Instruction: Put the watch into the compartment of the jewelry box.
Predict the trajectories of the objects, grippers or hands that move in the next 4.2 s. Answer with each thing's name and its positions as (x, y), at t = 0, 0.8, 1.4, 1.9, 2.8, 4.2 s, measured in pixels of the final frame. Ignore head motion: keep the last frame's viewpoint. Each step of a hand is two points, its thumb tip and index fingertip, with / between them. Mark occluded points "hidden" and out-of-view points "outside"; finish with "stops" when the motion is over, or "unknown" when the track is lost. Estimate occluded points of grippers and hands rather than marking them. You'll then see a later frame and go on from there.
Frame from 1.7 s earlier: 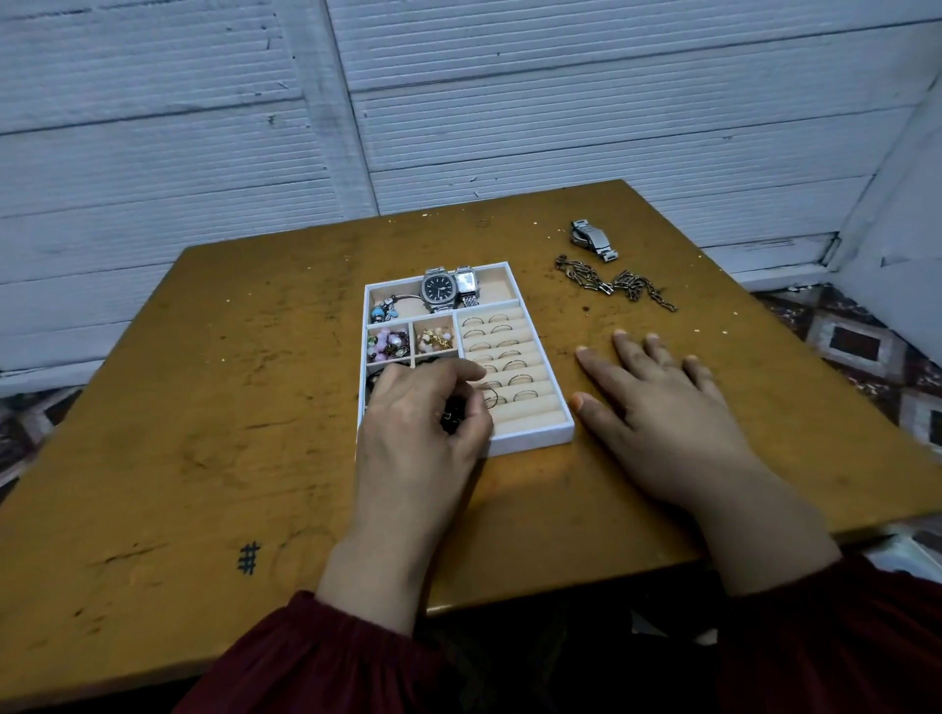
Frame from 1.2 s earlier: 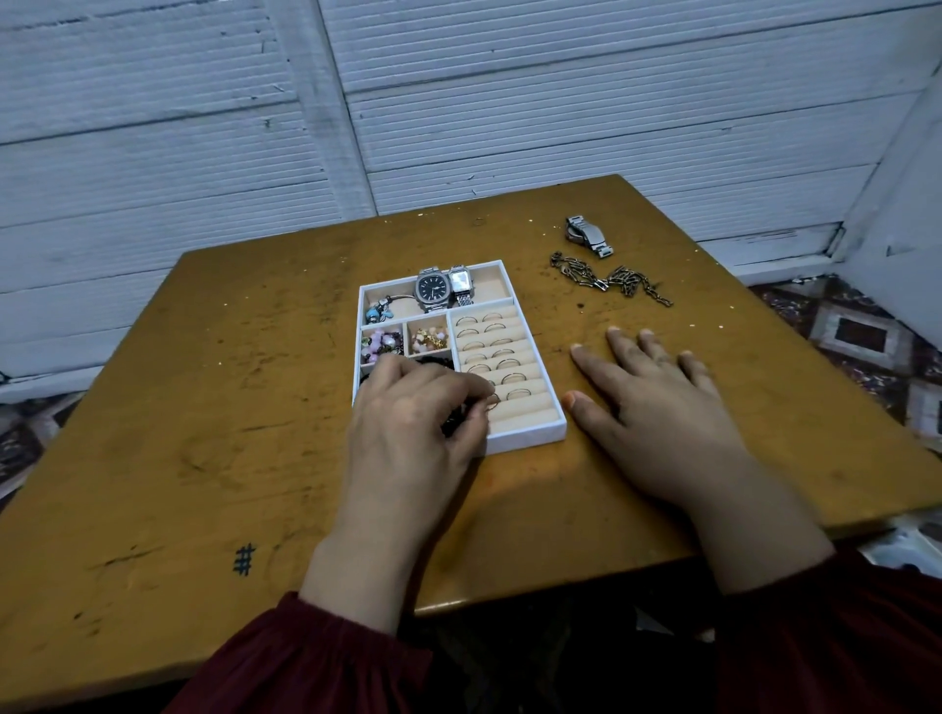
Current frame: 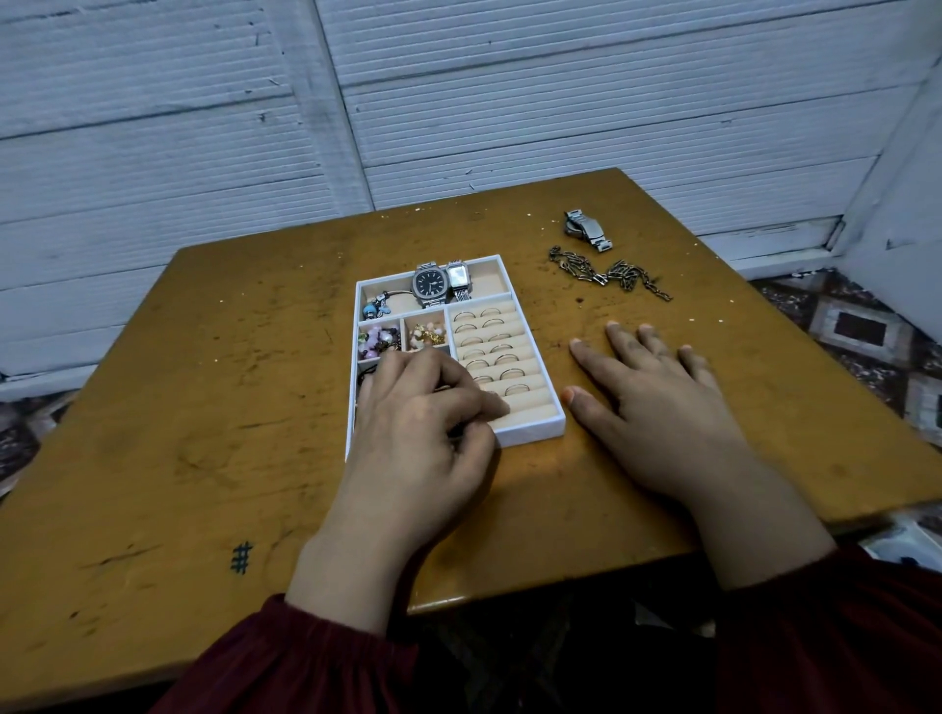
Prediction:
left hand: (482, 410)/(506, 399) (457, 401)/(483, 386) (503, 334)/(525, 319) (499, 202)/(517, 199) (479, 204)/(472, 209) (507, 200)/(505, 214)
right hand: (564, 378)/(570, 323) (564, 379)/(571, 322) (573, 329)/(574, 304) (591, 226)/(597, 210) (555, 225)/(583, 208) (583, 189)/(592, 212)

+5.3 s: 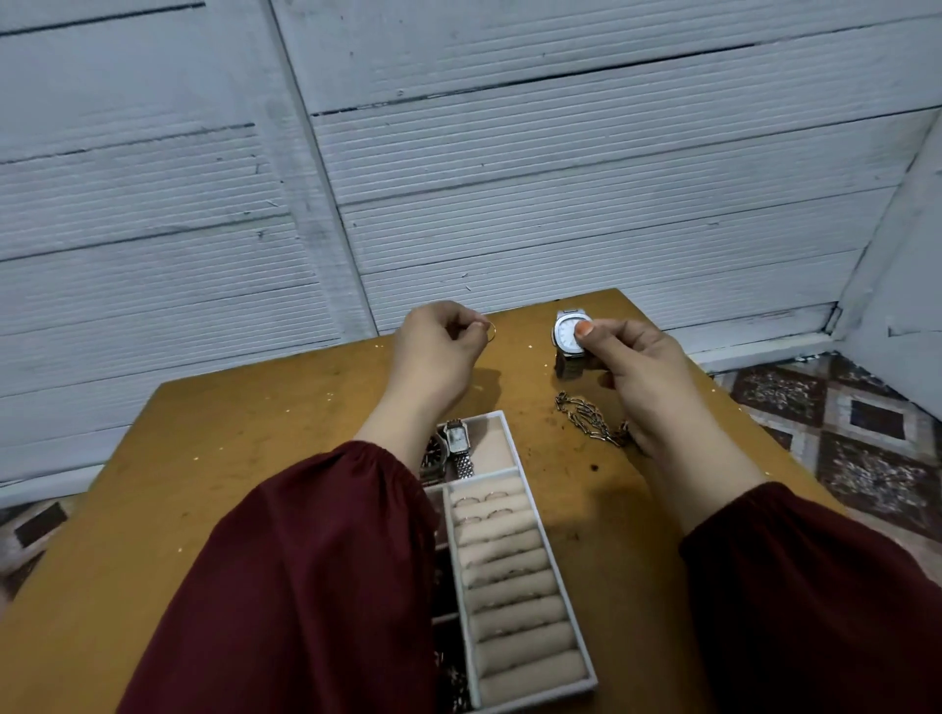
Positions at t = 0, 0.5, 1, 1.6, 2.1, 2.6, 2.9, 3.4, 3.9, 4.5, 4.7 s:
thin gold ring: (490, 333) (475, 449) (488, 607) (532, 641) (542, 644) (544, 647) (548, 651) (548, 650) (540, 653) stops
silver watch with white dial: (571, 340) (611, 469) (625, 553) (628, 552) (628, 552) (627, 554) (624, 551) (621, 552) (589, 517) (502, 403) (483, 385)
left hand: (481, 320)/(490, 326) (468, 448)/(473, 431) (470, 619)/(478, 600) (530, 648)/(527, 626) (529, 659)/(537, 634) (517, 662)/(539, 644) (518, 662)/(541, 642) (520, 658)/(539, 642) (397, 577)/(418, 539) (326, 462)/(314, 417) (329, 464)/(321, 423)
right hand: (578, 325)/(585, 327) (619, 450)/(621, 445) (630, 533)/(628, 543) (632, 528)/(633, 539) (633, 526)/(630, 537) (634, 528)/(632, 539) (631, 526)/(625, 533) (628, 529)/(620, 532) (596, 496)/(601, 511) (510, 379)/(520, 392) (488, 363)/(497, 375)

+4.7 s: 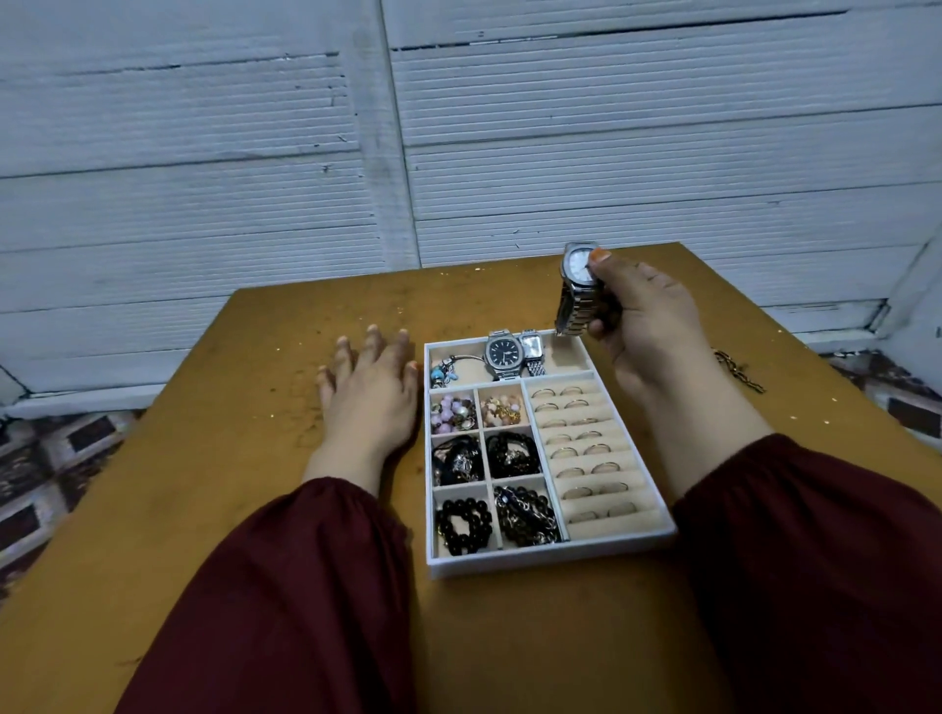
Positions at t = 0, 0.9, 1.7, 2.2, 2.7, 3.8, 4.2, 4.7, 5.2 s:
silver watch with white dial: (578, 280) (564, 315) (564, 336) (565, 341) (561, 336) (560, 339) (557, 337) stops
right hand: (586, 259)/(595, 268) (562, 291)/(571, 305) (561, 334)/(557, 308) (561, 333)/(560, 314) (555, 327)/(549, 307) (560, 361)/(551, 311) (536, 354)/(524, 308) (527, 348)/(519, 323) (525, 340)/(517, 316)

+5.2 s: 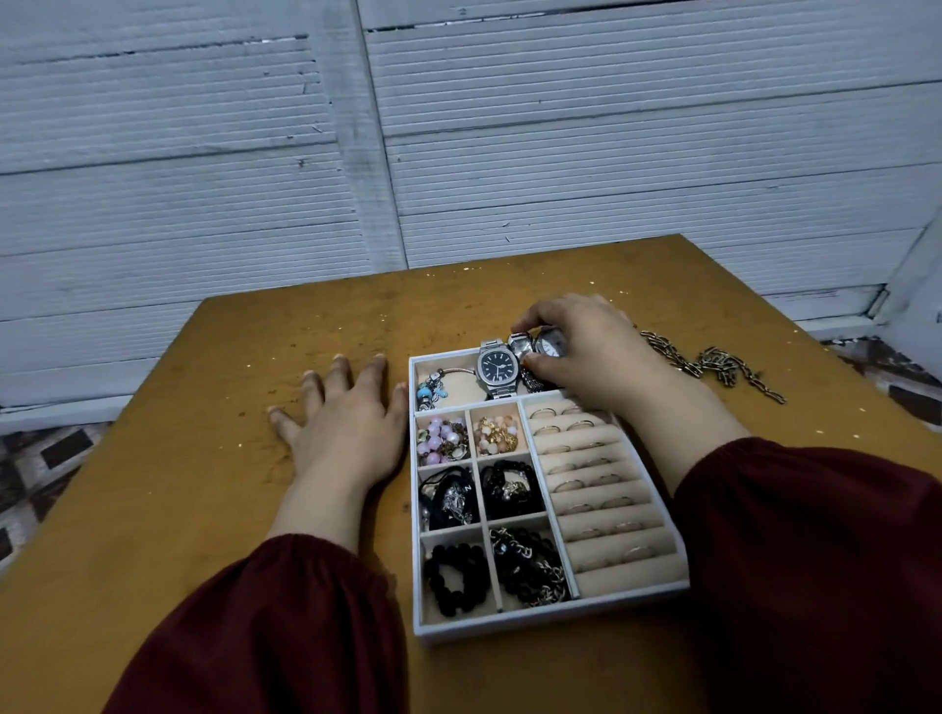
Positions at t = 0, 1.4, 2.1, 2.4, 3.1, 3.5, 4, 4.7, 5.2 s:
metal link chain: (711, 364) (711, 364) (711, 364) (711, 364) (711, 364) (711, 364) (784, 353) (815, 359) outside
left hand: (400, 377)/(380, 349) (400, 378)/(379, 349) (395, 377)/(376, 355) (404, 359)/(390, 334) (816, 485)/(778, 415) (837, 491)/(751, 404) (891, 510)/(755, 401) (843, 492)/(755, 402) (836, 489)/(758, 410)
right hand: (520, 350)/(510, 323) (564, 364)/(546, 323) (569, 332)/(559, 294) (598, 328)/(585, 303) (782, 375)/(767, 355) (749, 345)/(738, 332) (676, 359)/(674, 336) (720, 337)/(718, 330) (765, 300)/(761, 292)

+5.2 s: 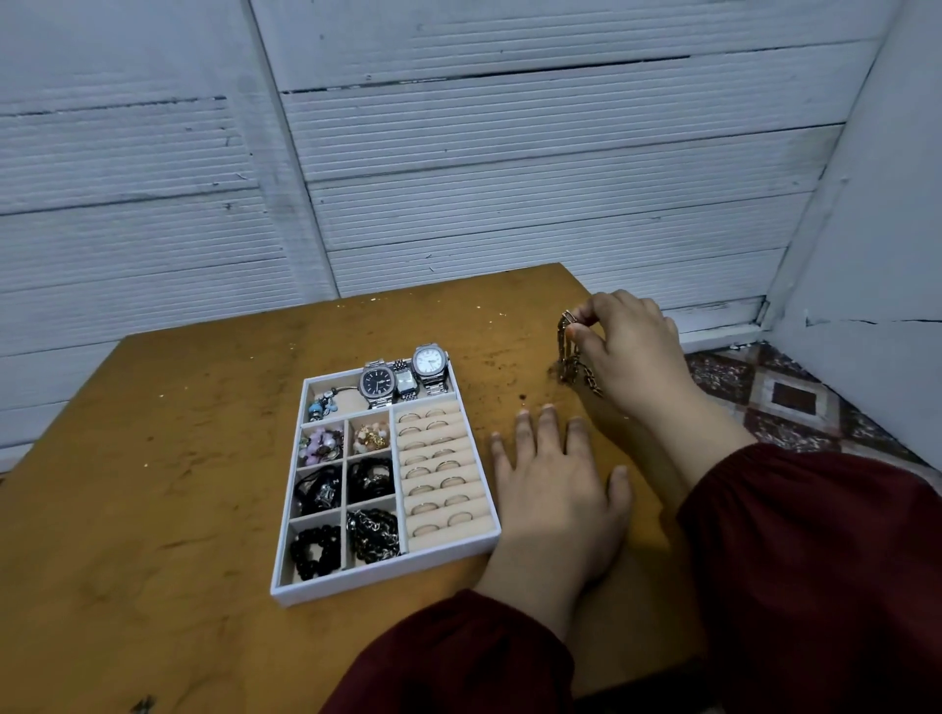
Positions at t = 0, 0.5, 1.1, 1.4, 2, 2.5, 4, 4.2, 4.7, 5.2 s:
metal link chain: (571, 353) (567, 353) (420, 343) (393, 311) (293, 235) (185, 203) (270, 287) (287, 310) (296, 369) (308, 401)
left hand: (618, 458)/(576, 403) (572, 436)/(540, 384) (256, 446)/(248, 428) (260, 452)/(254, 430) stops
right hand: (571, 318)/(575, 312) (569, 301)/(570, 297) (453, 285)/(460, 276) (437, 248)/(439, 256) (354, 175)/(347, 182) (250, 140)/(234, 148) (308, 230)/(299, 236) (319, 263)/(313, 266) (308, 328)/(315, 339) (314, 366)/(332, 365)

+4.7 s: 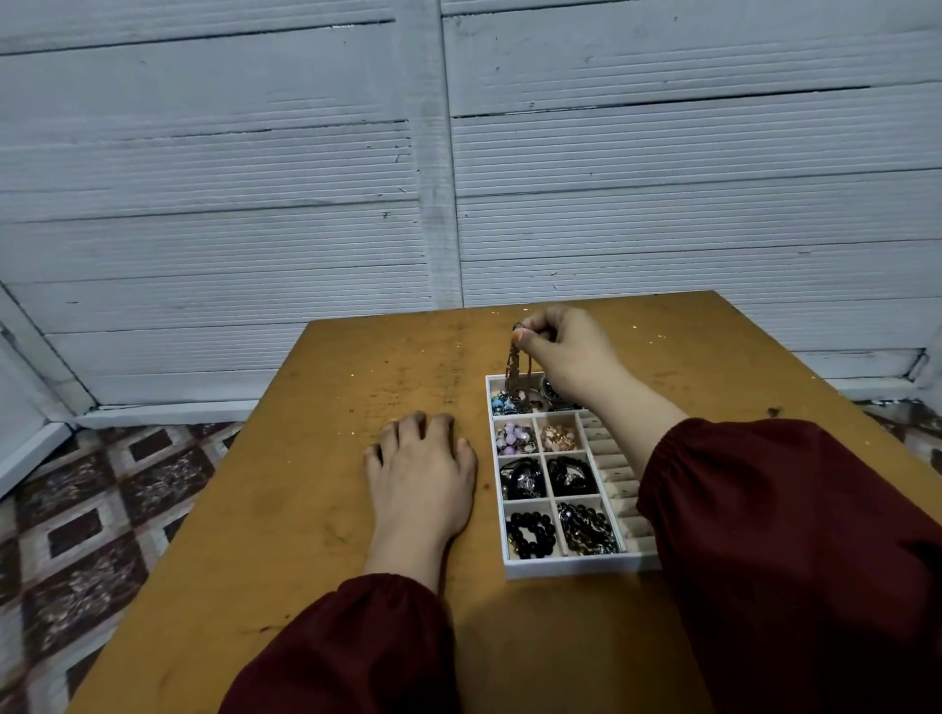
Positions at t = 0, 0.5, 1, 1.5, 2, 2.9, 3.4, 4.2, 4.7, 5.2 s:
metal link chain: (517, 364) (516, 394) (515, 400) (510, 400) (515, 400) (526, 400) stops
white jewelry box: (586, 459) (586, 459) (586, 459) (586, 459) (586, 459) (586, 459) (586, 459) (582, 458) (552, 387) (538, 349)
left hand: (463, 431)/(447, 408) (462, 432)/(445, 409) (462, 431)/(445, 408) (462, 431)/(445, 407) (462, 432)/(445, 408) (461, 432)/(446, 409) (454, 436)/(451, 425) (528, 447)/(491, 418) (512, 369)/(484, 362) (498, 327)/(500, 347)
right hand: (510, 328)/(518, 339) (510, 364)/(520, 365) (523, 378)/(527, 384) (517, 397)/(526, 390) (532, 384)/(528, 386) (527, 370)/(521, 362) (645, 418)/(645, 386) (643, 439)/(635, 416) (590, 360)/(601, 357) (569, 326)/(583, 324)

